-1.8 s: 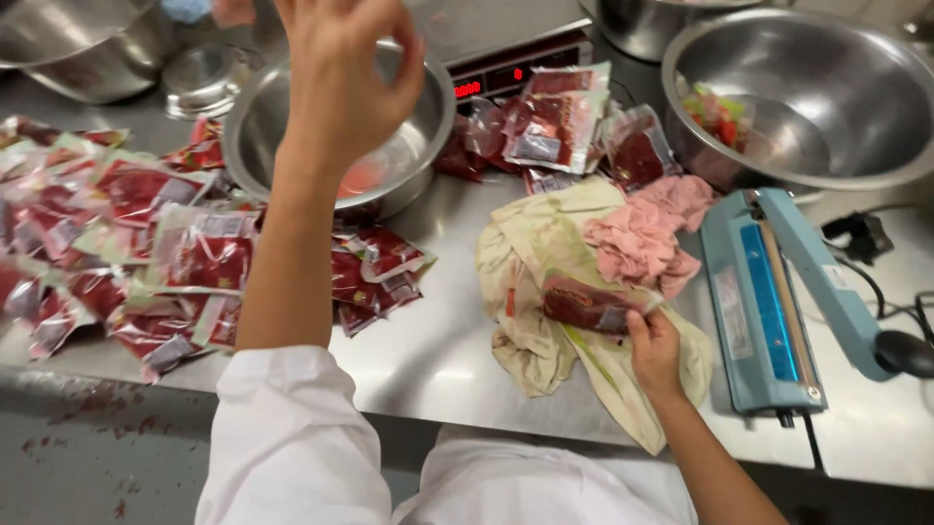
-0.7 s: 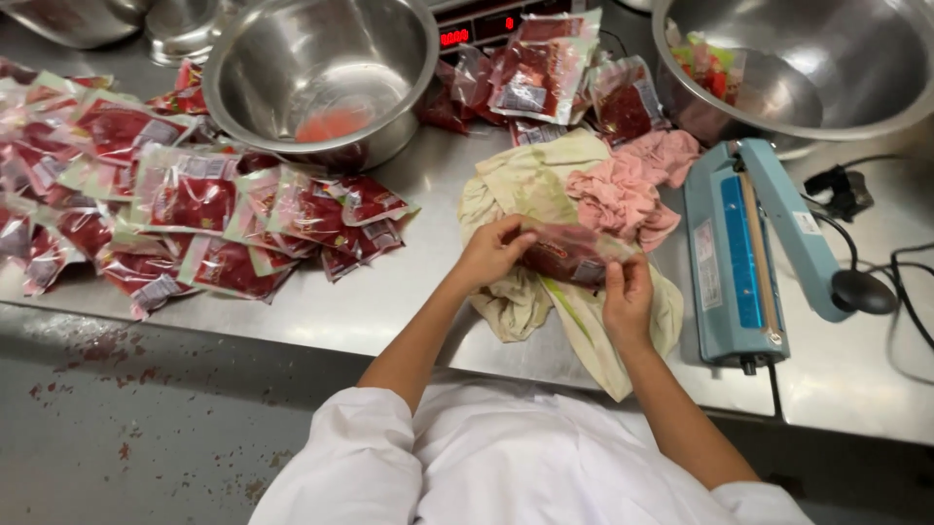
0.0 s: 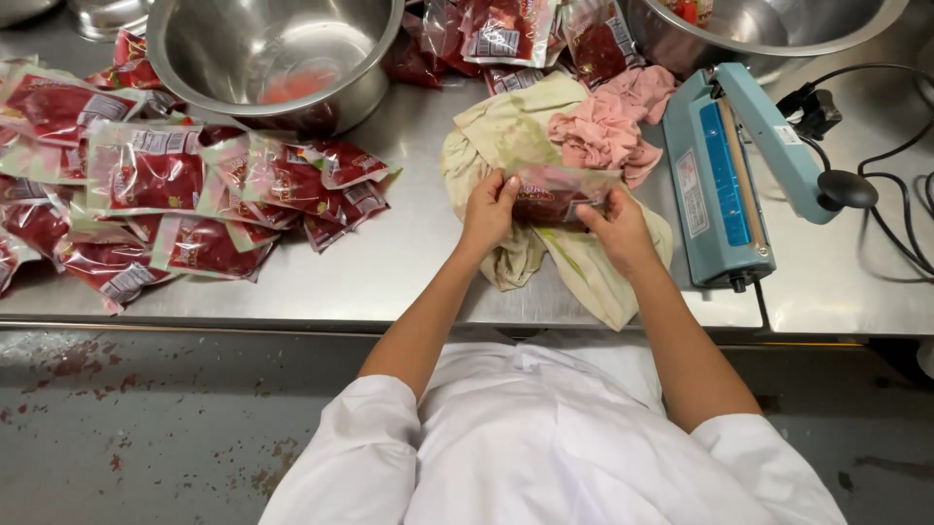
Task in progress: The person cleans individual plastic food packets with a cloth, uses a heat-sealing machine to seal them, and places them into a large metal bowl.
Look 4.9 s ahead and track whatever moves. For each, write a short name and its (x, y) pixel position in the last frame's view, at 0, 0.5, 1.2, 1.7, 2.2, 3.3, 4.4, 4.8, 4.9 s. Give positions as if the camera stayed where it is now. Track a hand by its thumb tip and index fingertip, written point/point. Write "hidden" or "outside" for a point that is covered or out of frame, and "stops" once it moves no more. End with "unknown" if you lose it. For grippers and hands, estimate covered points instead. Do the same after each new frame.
left hand: (513, 177)/(515, 190) (545, 206)/(533, 199) (562, 204)/(545, 182) (522, 162)/(526, 157) (512, 160)/(519, 173) (535, 186)/(536, 190) (508, 167)/(518, 176) (509, 172)/(518, 186) (509, 173)/(518, 187)
right hand: (583, 202)/(593, 192) (564, 216)/(575, 193) (571, 211)/(578, 196) (599, 170)/(596, 169) (615, 183)/(611, 191) (608, 188)/(604, 197) (615, 176)/(609, 187) (614, 186)/(606, 196) (613, 186)/(604, 197)

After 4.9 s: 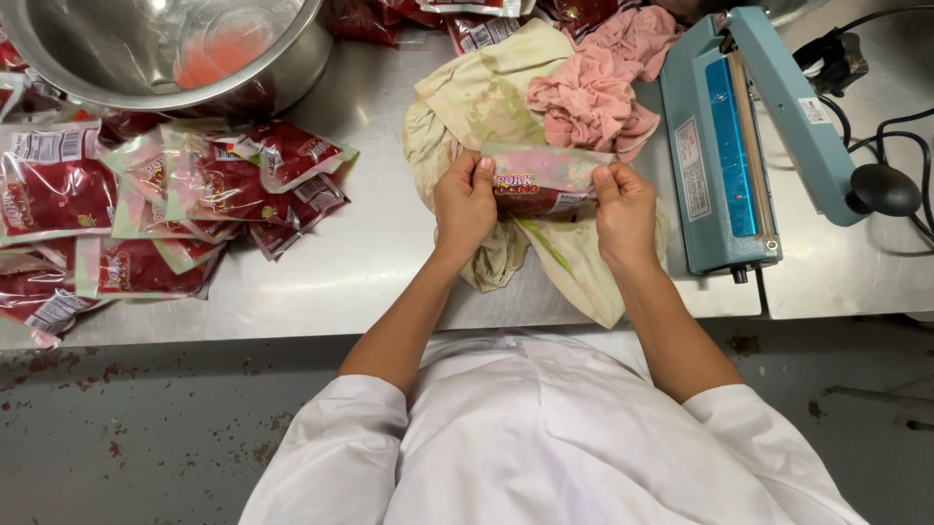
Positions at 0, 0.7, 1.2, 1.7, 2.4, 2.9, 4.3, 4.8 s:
large pink cloth: (590, 105) (590, 105) (597, 110) (598, 84) (580, 98) (580, 98) (542, 217) (537, 218)
left hand: (482, 158)/(494, 175) (524, 159)/(519, 163) (559, 93)/(579, 81) (589, 14)/(582, 32) (511, 43)/(528, 46) (485, 146)/(496, 155) (485, 147)/(493, 150) (492, 154)/(495, 156)
right hand: (602, 164)/(592, 178) (600, 166)/(593, 183) (601, 182)/(604, 208) (599, 185)/(599, 210) (606, 168)/(603, 192) (614, 107)/(613, 114) (511, 185)/(504, 150) (526, 216)/(524, 130)

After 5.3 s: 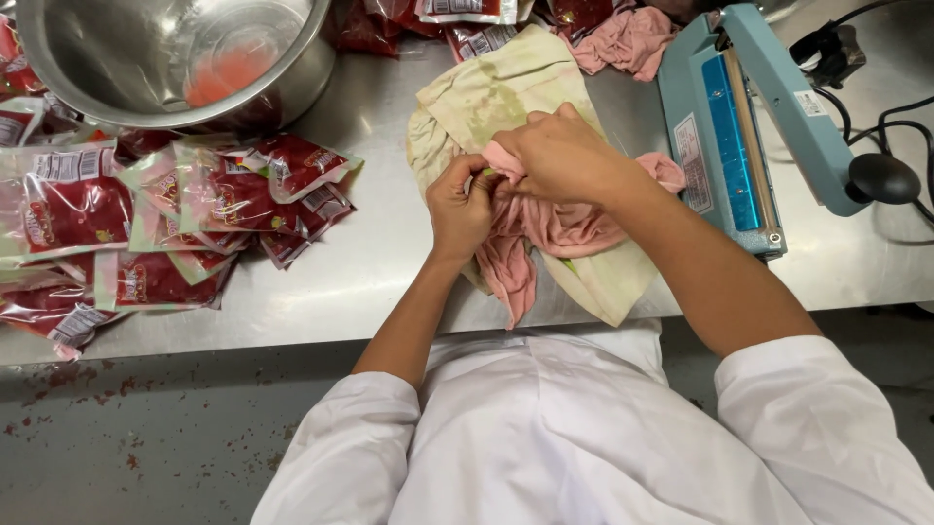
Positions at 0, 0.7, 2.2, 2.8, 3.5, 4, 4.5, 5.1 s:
plastic packet of red meat: hidden (536, 187) (532, 174) (719, 197) (714, 131) (716, 125) (693, 126) (690, 132)
large pink cloth: (549, 219) (642, 133) (606, 80) stops
blue heat sealer with lever arm: (743, 131) (743, 131) (743, 131) (743, 131) (743, 131) (743, 131) (756, 112) (753, 115)
left hand: (489, 162)/(495, 170) (485, 163)/(489, 165) (478, 162)/(462, 142) (688, 206)/(660, 182) (726, 122)/(657, 116) (727, 118)/(659, 115) (712, 126)/(641, 114) (698, 127)/(676, 120)
right hand: (505, 199)/(521, 168) (675, 61)/(688, 9) (562, 157)/(560, 159) (792, 197)/(805, 200) (765, 103)/(755, 103) (838, 58)/(821, 71) (816, 189)/(811, 165) (803, 198)/(801, 177)

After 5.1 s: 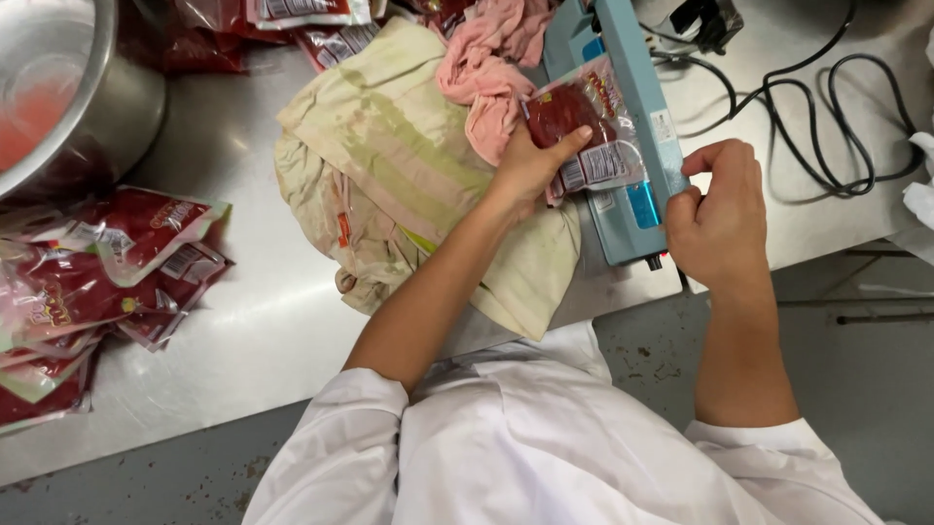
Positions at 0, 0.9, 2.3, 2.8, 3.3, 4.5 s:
left hand: (588, 127)/(570, 114) (579, 129)/(566, 116) stops
right hand: (698, 198)/(694, 175) (699, 199)/(693, 174) (700, 199)/(694, 173) (701, 191)/(694, 171) (713, 174)/(703, 155) (694, 198)/(687, 176)

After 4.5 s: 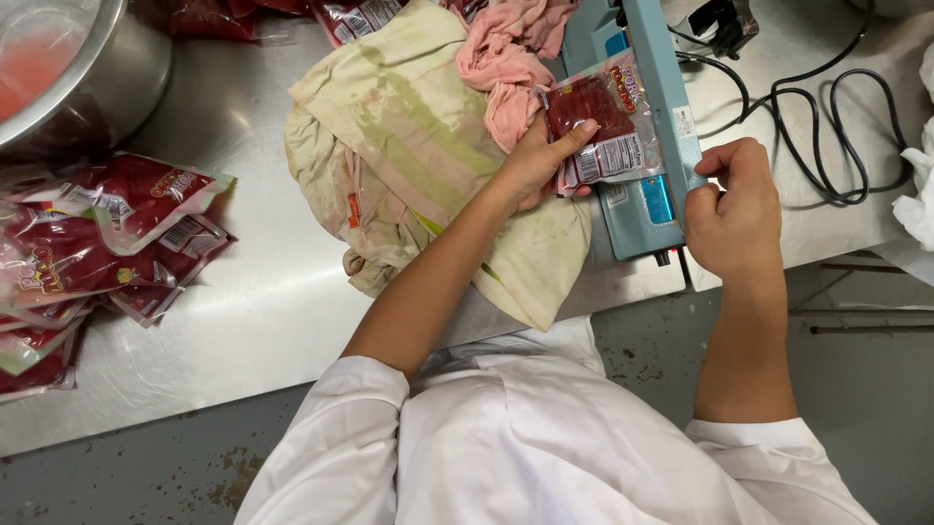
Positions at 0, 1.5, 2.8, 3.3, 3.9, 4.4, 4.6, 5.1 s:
plastic packet of red meat: (603, 124) (460, 188) (457, 183) (455, 186) (449, 177) (465, 191) stops
left hand: (594, 123)/(583, 113) (433, 180)/(429, 158) (451, 191)/(452, 143) (445, 188)/(444, 138) (432, 169)/(414, 158) (464, 223)/(447, 195) (461, 210)/(446, 184) (470, 224)/(450, 182)
right hand: (714, 194)/(708, 173) (478, 176)/(478, 162) (483, 179)/(479, 185) (469, 170)/(464, 175) (482, 200)/(491, 139) (466, 197)/(467, 177) (466, 214)/(474, 177) (463, 207)/(467, 191)

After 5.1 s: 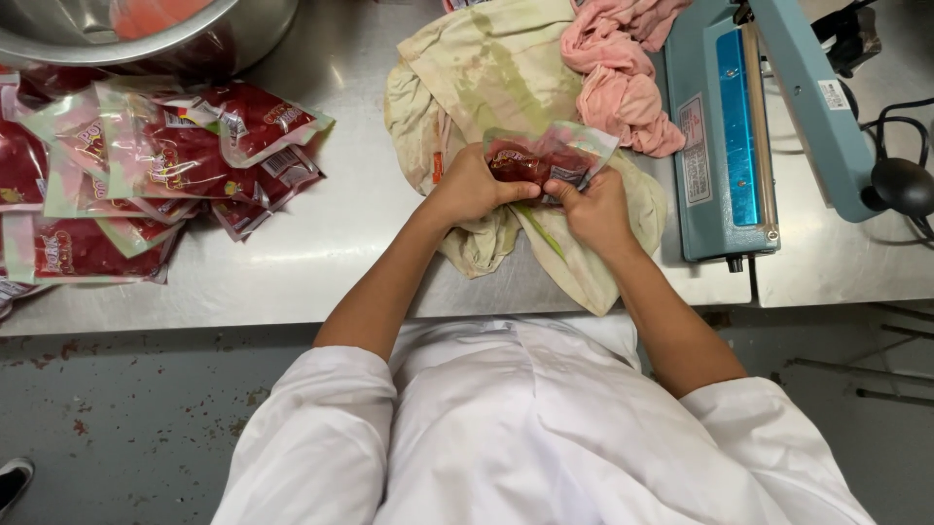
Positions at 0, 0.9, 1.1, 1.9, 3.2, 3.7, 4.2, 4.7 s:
plastic packet of red meat: (547, 160) (554, 151) (560, 155) (549, 171) (556, 178) (556, 174) (547, 174) (545, 166)
large pink cloth: (620, 80) (620, 80) (620, 80) (620, 80) (608, 38) (609, 55) (612, 65) (689, 58)
left hand: (546, 194)/(531, 153) (551, 197)/(534, 163) (561, 192)/(542, 162) (543, 205)/(527, 143) (499, 140)/(504, 164) (501, 139)/(509, 155) (501, 142)/(506, 147) (495, 132)/(497, 146)
right hand: (541, 178)/(548, 164) (547, 199)/(557, 156) (551, 198)/(563, 155) (558, 176)/(565, 144) (615, 47)/(602, 42) (622, 37)/(630, 25) (595, 131)/(595, 155) outside

